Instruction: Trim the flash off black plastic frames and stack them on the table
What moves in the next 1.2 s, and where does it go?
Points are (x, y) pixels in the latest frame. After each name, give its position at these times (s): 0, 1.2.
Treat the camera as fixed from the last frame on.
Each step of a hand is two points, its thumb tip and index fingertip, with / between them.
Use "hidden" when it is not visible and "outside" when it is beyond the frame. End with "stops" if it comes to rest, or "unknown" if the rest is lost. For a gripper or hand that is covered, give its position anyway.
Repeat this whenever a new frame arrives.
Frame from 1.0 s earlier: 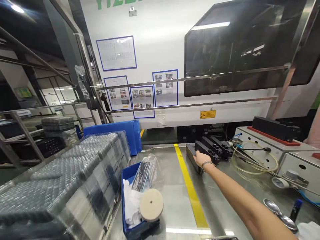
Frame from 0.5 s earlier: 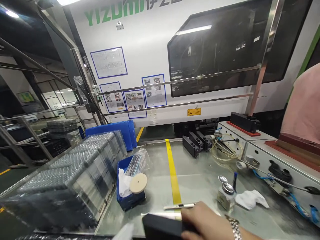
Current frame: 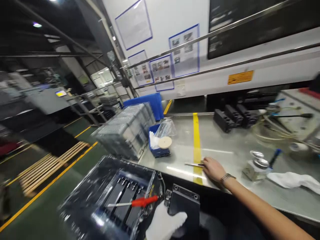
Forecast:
black plastic frame: (184, 210) (159, 227)
metal trimming knife: (197, 165) (189, 207)
left hand: (184, 218)/(181, 207) (146, 199)/(157, 200)
right hand: (196, 168)/(198, 166) (204, 218)/(193, 210)

